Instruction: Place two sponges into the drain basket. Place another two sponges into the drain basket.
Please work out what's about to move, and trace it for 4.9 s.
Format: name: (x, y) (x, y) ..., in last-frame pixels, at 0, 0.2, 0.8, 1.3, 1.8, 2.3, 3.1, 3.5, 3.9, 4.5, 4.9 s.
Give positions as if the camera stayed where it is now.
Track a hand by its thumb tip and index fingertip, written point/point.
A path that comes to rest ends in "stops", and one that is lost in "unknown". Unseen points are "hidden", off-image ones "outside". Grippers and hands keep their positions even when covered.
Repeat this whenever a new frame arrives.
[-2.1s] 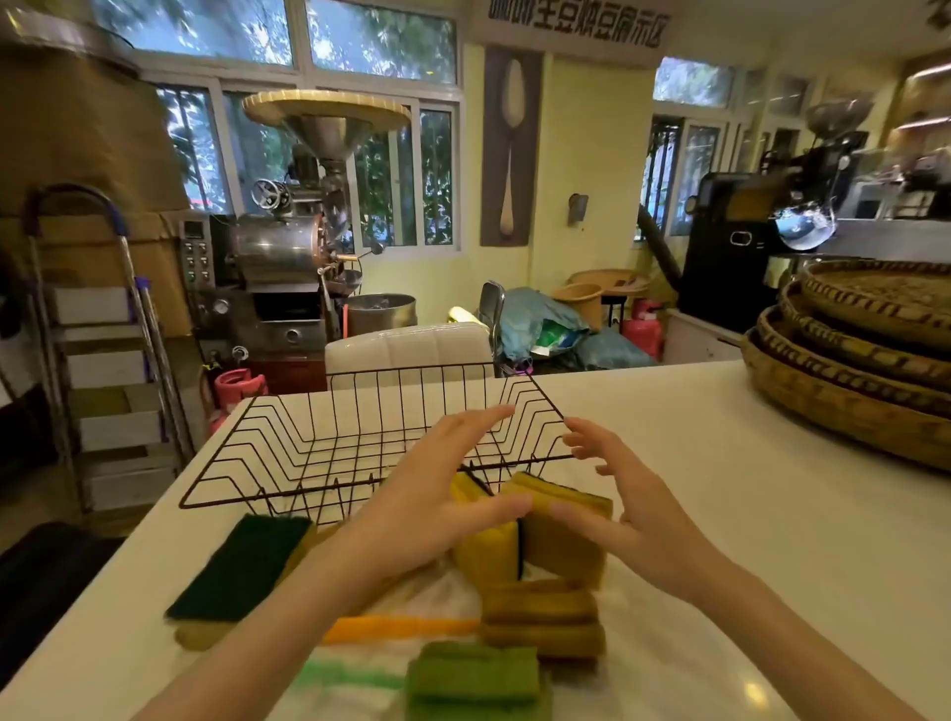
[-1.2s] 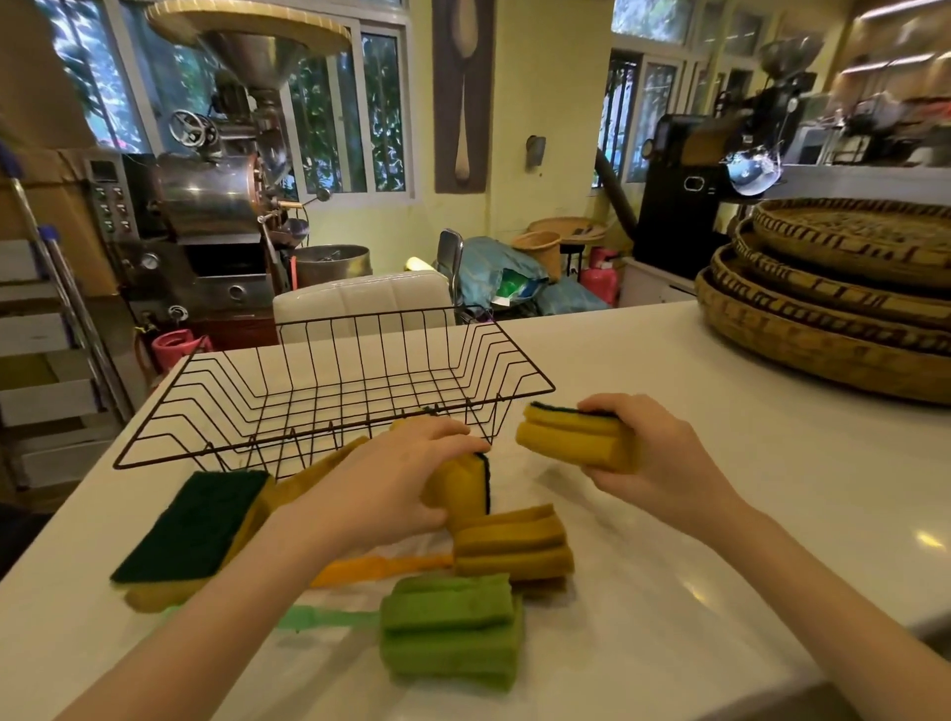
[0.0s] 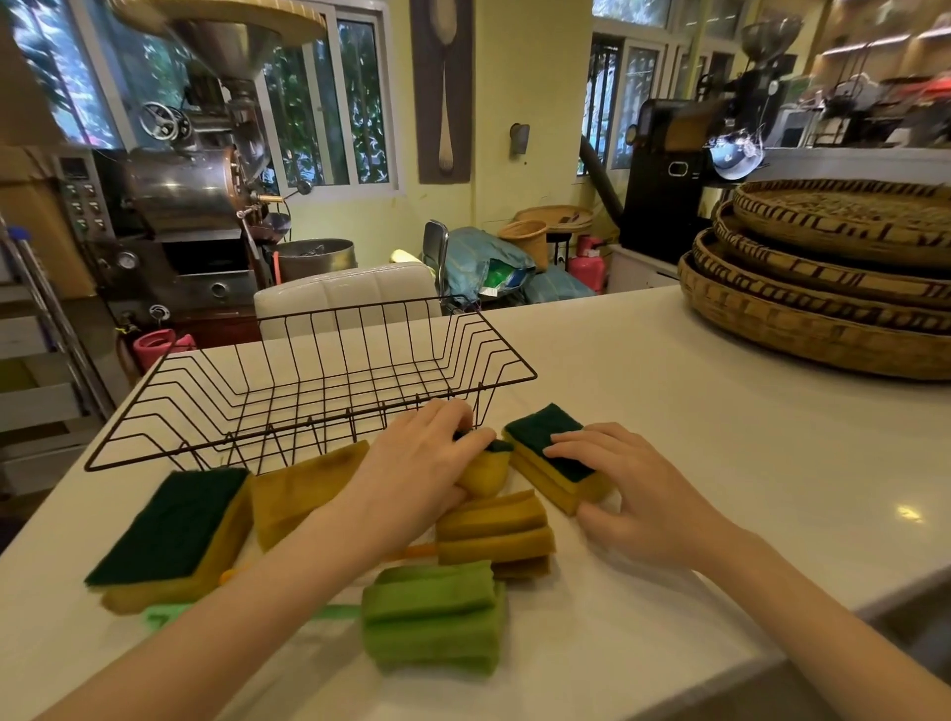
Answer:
yellow sponge with green scouring pad: (557, 455) (557, 456) (551, 457) (597, 388) (480, 279) (419, 307) (423, 355) (418, 356) stops
yellow sponge with dark green scouring pad: (473, 462) (461, 467) (446, 466) (471, 413) (381, 304) (370, 367) (378, 374) (380, 373) (377, 371) (369, 369) (369, 369)
yellow sponge with green scouring pad: (174, 537) (174, 537) (174, 537) (174, 537) (174, 537) (174, 537) (174, 537) (174, 537) (174, 537) (174, 537) (144, 531)
left hand: (459, 502)/(487, 438) (458, 487)/(498, 426) (464, 482)/(486, 452) (506, 425)/(493, 384) (411, 281)/(373, 276) (407, 323)/(361, 339) (366, 346)/(355, 352) (367, 344)/(356, 352) (368, 344)/(358, 350) (263, 388)/(277, 327) (225, 529)/(234, 458)
right hand: (574, 502)/(536, 447) (570, 498)/(537, 449) (543, 478)/(546, 425) (595, 391)/(597, 357) (477, 284)/(501, 257) (399, 303)/(434, 284) (396, 352)/(425, 330) (406, 362)/(417, 350) (407, 355)/(426, 351) (303, 412)/(282, 350) (281, 527)/(255, 465)

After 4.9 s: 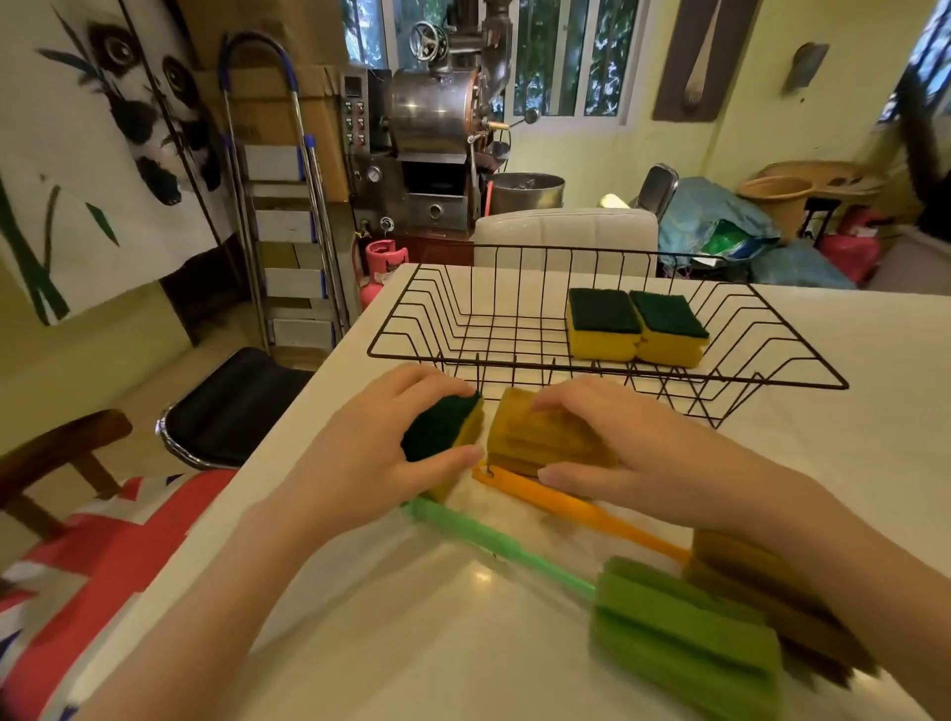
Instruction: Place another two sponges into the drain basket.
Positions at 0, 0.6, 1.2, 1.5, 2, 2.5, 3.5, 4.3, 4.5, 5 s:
yellow sponge with green scouring pad: (547, 434) (537, 424) (567, 440) (559, 444) (556, 450) (573, 416) (550, 267) (536, 310) (538, 311) (535, 319)
yellow sponge with green scouring pad: (441, 439) (434, 431) (443, 435) (441, 439) (436, 437) (417, 414) (489, 276) (484, 313) stops
left hand: (483, 454)/(489, 383) (469, 481)/(473, 395) (471, 484)/(472, 400) (472, 507)/(474, 397) (446, 493)/(456, 406) (413, 461)/(424, 386) (514, 293)/(498, 254) (505, 313)/(494, 290) (510, 311)/(498, 291) (521, 327)/(538, 279)
right hand: (527, 469)/(508, 397) (536, 425)/(531, 386) (603, 379)/(600, 418) (559, 423)/(586, 388) (577, 484)/(530, 401) (614, 453)/(565, 361) (526, 252)/(560, 228) (501, 288)/(539, 275) (500, 294)/(540, 278) (533, 342)/(532, 293)

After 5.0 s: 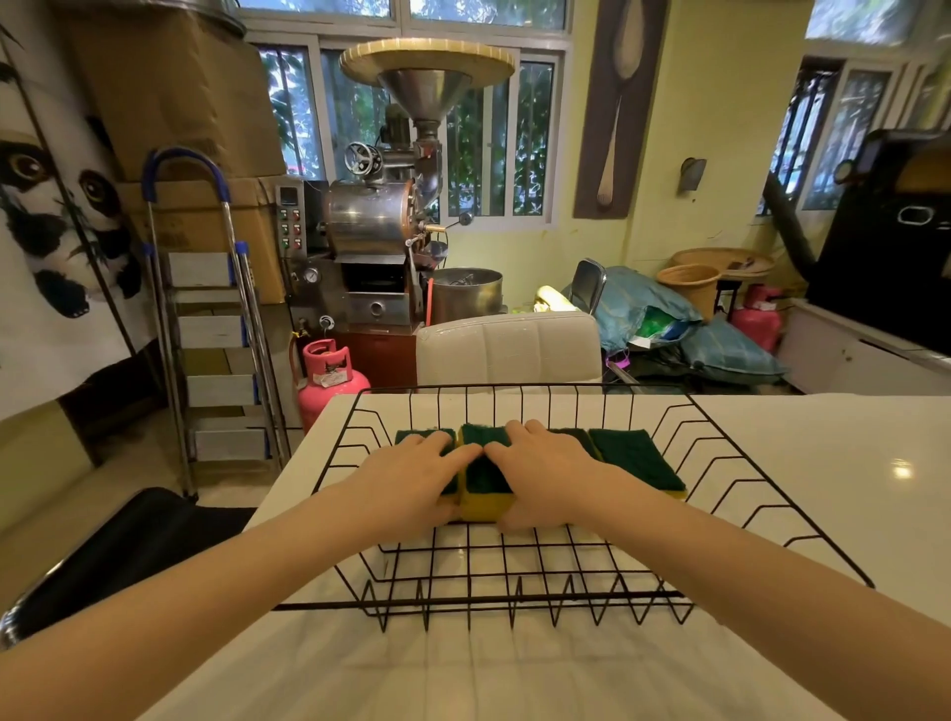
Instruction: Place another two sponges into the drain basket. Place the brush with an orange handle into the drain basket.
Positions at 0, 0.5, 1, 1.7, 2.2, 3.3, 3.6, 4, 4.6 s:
yellow sponge with dark green scouring pad: (572, 459) (560, 474) stops
sponge brush with orange handle: outside outside outside outside outside (587, 503) (579, 539) (586, 540) (576, 541)
left hand: (474, 498)/(489, 433) (482, 500)/(486, 452) (499, 497)/(502, 437) outside/(715, 681) outside (492, 504)/(505, 484) (496, 547)/(511, 534) (502, 532)/(514, 535) (509, 523)/(526, 489)
right hand: (490, 515)/(482, 447) (551, 490)/(521, 435) (542, 509)/(523, 428) outside/(698, 684) outside (673, 530)/(662, 470) (655, 548)/(646, 507) (662, 536)/(662, 515) (661, 509)/(634, 449)

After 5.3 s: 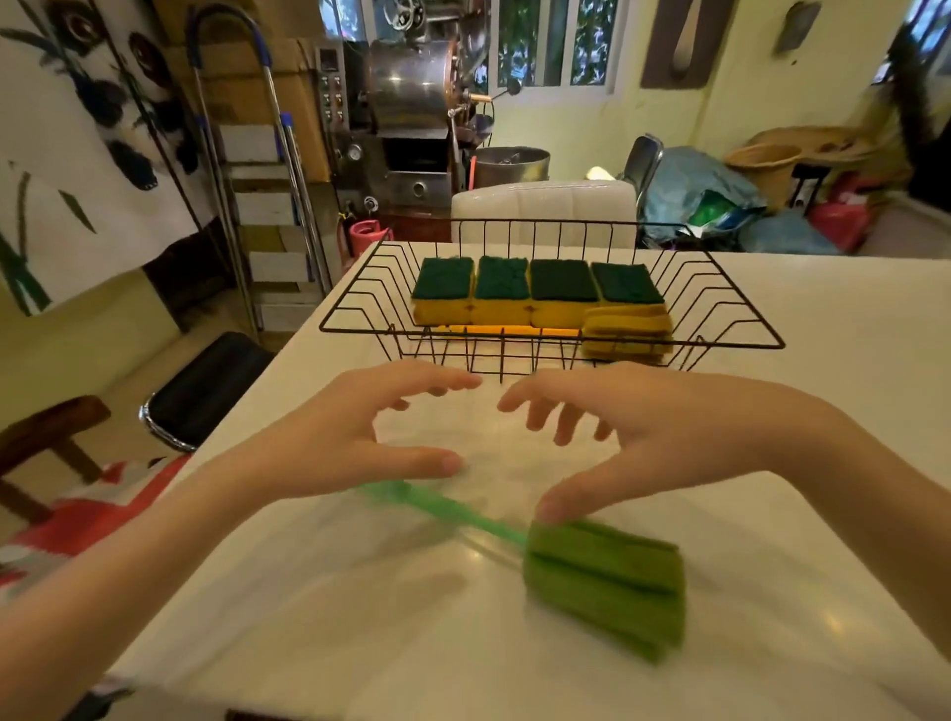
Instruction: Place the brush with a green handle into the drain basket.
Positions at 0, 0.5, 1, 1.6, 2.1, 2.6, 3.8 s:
sponge brush with green handle: (522, 538) (528, 533) (561, 327) (566, 185) (459, 123) (488, 148) (496, 291)
left hand: (472, 465)/(499, 372) (464, 512)/(490, 498) (490, 338)/(515, 320) (513, 218)/(531, 198) (484, 176)/(484, 156) (501, 174)/(514, 153) (486, 309)/(507, 279)
right hand: (526, 516)/(478, 405) (557, 582)/(525, 502) (600, 348)/(577, 296) (627, 149)/(643, 116) (516, 223)/(506, 204) (566, 212)/(549, 223) (584, 299)/(565, 300)

